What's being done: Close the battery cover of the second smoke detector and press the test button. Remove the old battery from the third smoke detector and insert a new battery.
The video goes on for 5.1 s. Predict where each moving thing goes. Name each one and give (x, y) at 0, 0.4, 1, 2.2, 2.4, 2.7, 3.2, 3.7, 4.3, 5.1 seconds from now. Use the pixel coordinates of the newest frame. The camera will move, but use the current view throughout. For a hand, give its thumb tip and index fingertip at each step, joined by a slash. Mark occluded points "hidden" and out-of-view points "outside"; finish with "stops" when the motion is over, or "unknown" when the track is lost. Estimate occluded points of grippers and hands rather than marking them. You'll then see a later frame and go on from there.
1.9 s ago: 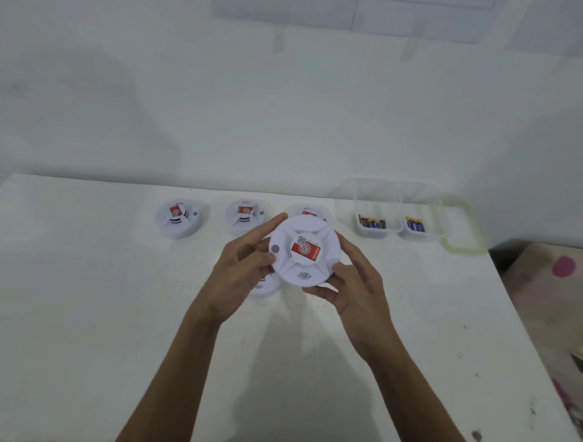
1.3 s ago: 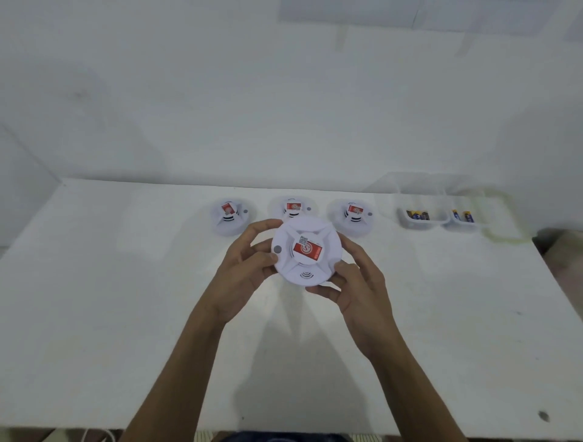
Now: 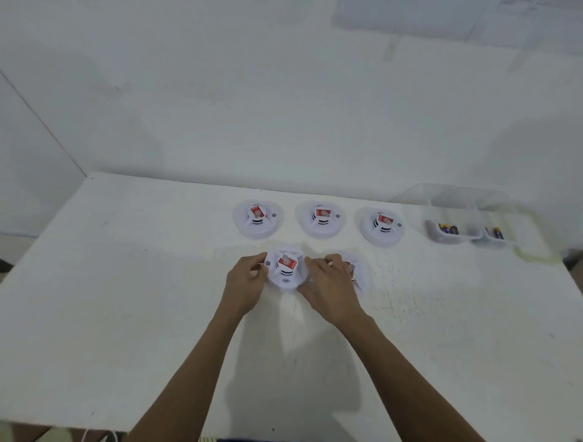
white round smoke detector: (383, 227) (383, 227) (383, 227) (421, 251) (431, 251) (433, 250) (439, 256) (434, 256) (427, 254) (407, 248)
white plastic battery cover: hidden hidden hidden (426, 246) (439, 246) (447, 249) (450, 255) (448, 255) (441, 254) (487, 243)
left hand: (264, 265)/(266, 253) (262, 262)/(261, 248) (369, 232)/(367, 219) (393, 230)/(401, 230) (393, 241)/(429, 237) (406, 235)/(439, 224) (417, 237)/(449, 227) (419, 235)/(433, 227) (404, 237)/(432, 228) (408, 233)/(408, 216)
right hand: (299, 282)/(307, 269) (304, 278)/(311, 249) (402, 237)/(406, 223) (451, 254)/(459, 245) (467, 261)/(478, 248) (494, 266)/(473, 254) (463, 276)/(472, 251) (430, 270)/(464, 237) (418, 269)/(450, 226) (486, 249)/(486, 232)

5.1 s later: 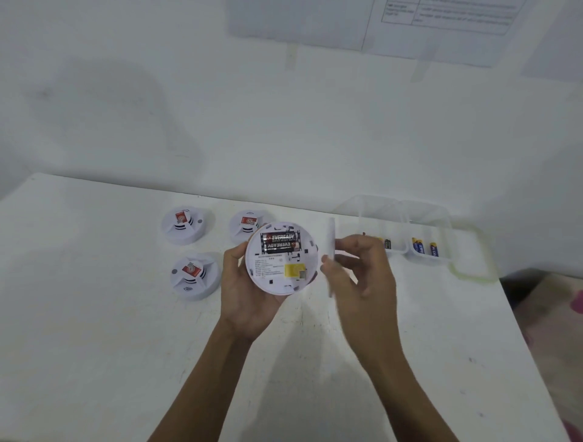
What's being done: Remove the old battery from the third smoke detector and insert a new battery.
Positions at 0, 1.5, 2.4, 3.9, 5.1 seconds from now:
white round smoke detector: (281, 258) (290, 264) (296, 265) (286, 273) (310, 255)
white plastic battery cover: (331, 255) hidden hidden (338, 321) (338, 321)
black Eveready battery: (281, 237) (289, 243) (298, 244) hidden (418, 221)
black Eveready battery: (281, 247) (289, 253) (296, 254) hidden (421, 223)
left hand: (263, 242)/(285, 225) (261, 248)/(290, 233) (264, 247)/(295, 230) (261, 249)/(287, 241) (293, 236)/(325, 227)
right hand: (324, 261)/(334, 244) (296, 263)/(310, 253) (295, 250)/(318, 247) (286, 248)/(271, 246) (407, 227)/(401, 222)

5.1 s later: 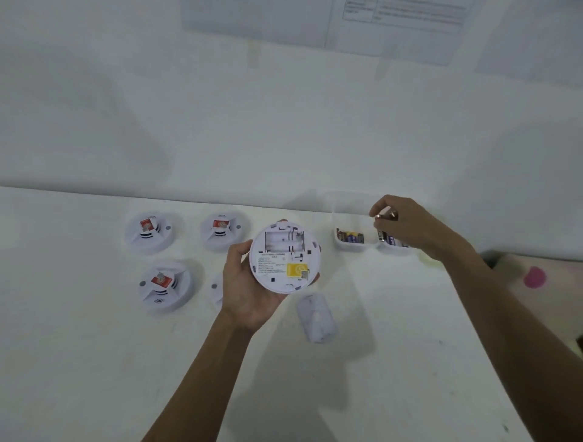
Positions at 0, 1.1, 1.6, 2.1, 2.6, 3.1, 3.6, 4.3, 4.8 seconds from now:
white round smoke detector: (284, 257) (328, 257) (318, 259) (311, 261) (311, 261) (304, 262) (279, 269) (243, 279) (229, 282)
blue and yellow battery: hidden hidden hidden hidden (353, 232) (343, 221) (288, 242) (235, 257) (222, 257)
blue and yellow battery: hidden hidden hidden hidden hidden (349, 235) (309, 241) hidden hidden
left hand: (266, 240)/(297, 228) (311, 240)/(334, 228) (299, 243)/(325, 230) (292, 246)/(317, 233) (293, 246)/(317, 232) (283, 245)/(310, 233) (250, 251)/(285, 240) (214, 258)/(242, 251) (199, 259)/(230, 247)
right hand: (377, 222)/(372, 218) (380, 209)/(373, 206) (354, 235)/(352, 227) (353, 238)/(354, 230) (356, 234)/(354, 227) (348, 222)/(349, 211) (292, 243)/(282, 237) (245, 256)/(228, 251) (234, 263)/(217, 255)

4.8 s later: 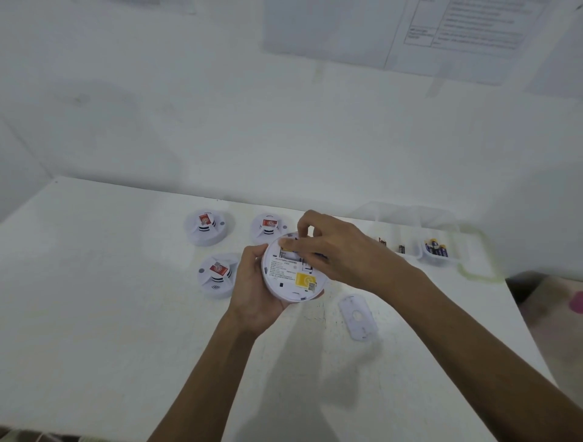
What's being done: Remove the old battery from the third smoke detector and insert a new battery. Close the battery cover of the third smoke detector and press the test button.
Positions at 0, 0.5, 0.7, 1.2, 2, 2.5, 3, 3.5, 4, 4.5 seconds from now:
white round smoke detector: (295, 268) (296, 270) (297, 269) (293, 265) (290, 258) (287, 257) (283, 255) (290, 257) (298, 265) (299, 266)
white plastic battery cover: (358, 317) (358, 317) (358, 317) (358, 317) (358, 317) (358, 317) (358, 317) (357, 313) (356, 309) (357, 284)
blue and yellow battery: (291, 246) (291, 249) (292, 250) (289, 243) (289, 237) (287, 236) (283, 235) (291, 237) (298, 245) (298, 248)
blue and yellow battery: hidden hidden hidden hidden (298, 245) (285, 247) (281, 244) (291, 248) (298, 255) (298, 257)
left hand: (270, 246)/(298, 237) (270, 250)/(299, 241) (270, 247)/(301, 241) (268, 245)/(297, 238) (261, 241)/(293, 230) (256, 242)/(286, 232) (255, 242)/(284, 234) (268, 242)/(296, 229) (281, 249)/(308, 235) (281, 250)/(308, 236)
right hand: (301, 252)/(286, 244) (305, 255)/(287, 245) (303, 248)/(286, 242) (296, 247)/(279, 240) (309, 231)/(318, 236) (295, 251)/(303, 247) (289, 254)/(295, 245) (323, 248)/(319, 242) (344, 309)/(364, 306) (345, 286)/(361, 291)

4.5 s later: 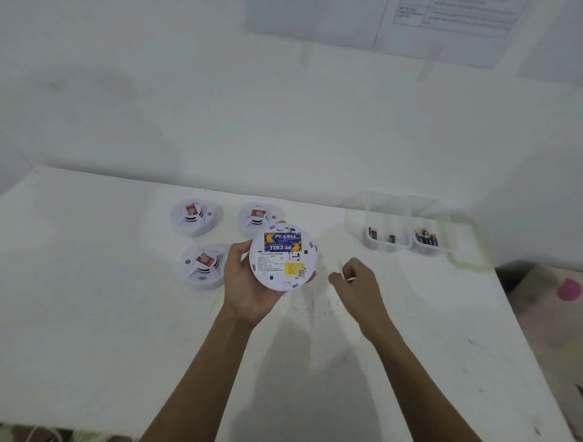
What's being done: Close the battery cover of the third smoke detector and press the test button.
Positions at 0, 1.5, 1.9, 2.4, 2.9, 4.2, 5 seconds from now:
white round smoke detector: (283, 256) (271, 254) (271, 254) (271, 255) (275, 255) (299, 243) (296, 250)
white plastic battery cover: (344, 273) (266, 251) (267, 252) (268, 253) (273, 253) hidden hidden
left hand: (265, 240)/(293, 225) (241, 239)/(269, 230) (242, 238)/(269, 230) (242, 239)/(273, 230) (247, 237)/(275, 226) (270, 243)/(276, 216) (265, 247)/(276, 220)
right hand: (332, 276)/(348, 281) (249, 262)/(272, 244) (247, 263)/(273, 245) (247, 246)/(279, 228) (255, 242)/(287, 226) (328, 253)/(322, 234) (326, 258)/(320, 236)

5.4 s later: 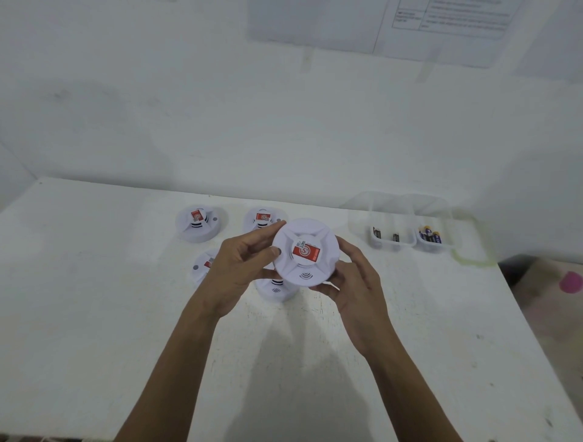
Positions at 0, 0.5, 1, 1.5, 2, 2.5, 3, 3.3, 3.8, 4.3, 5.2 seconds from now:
white round smoke detector: (306, 252) (308, 251) (311, 250) (312, 251) (312, 254) (313, 253) (316, 250) (321, 243) (334, 222) (329, 224) (328, 228)
left hand: (275, 249)/(285, 223) (278, 248)/(287, 223) (281, 248)/(289, 223) (281, 251)/(290, 224) (280, 255)/(289, 226) (283, 254)/(290, 225) (289, 250)/(294, 223) (300, 244)/(299, 219) (314, 220)/(314, 205) (311, 222)/(310, 215) (269, 212)/(275, 206)
right hand: (334, 258)/(328, 238) (337, 260)/(330, 239) (339, 258)/(332, 237) (340, 260)/(333, 238) (340, 261)/(334, 241) (341, 263)/(334, 242) (344, 259)/(337, 239) (347, 250)/(342, 233) (357, 228)/(352, 216) (350, 228)/(346, 223) (315, 221)/(316, 211)

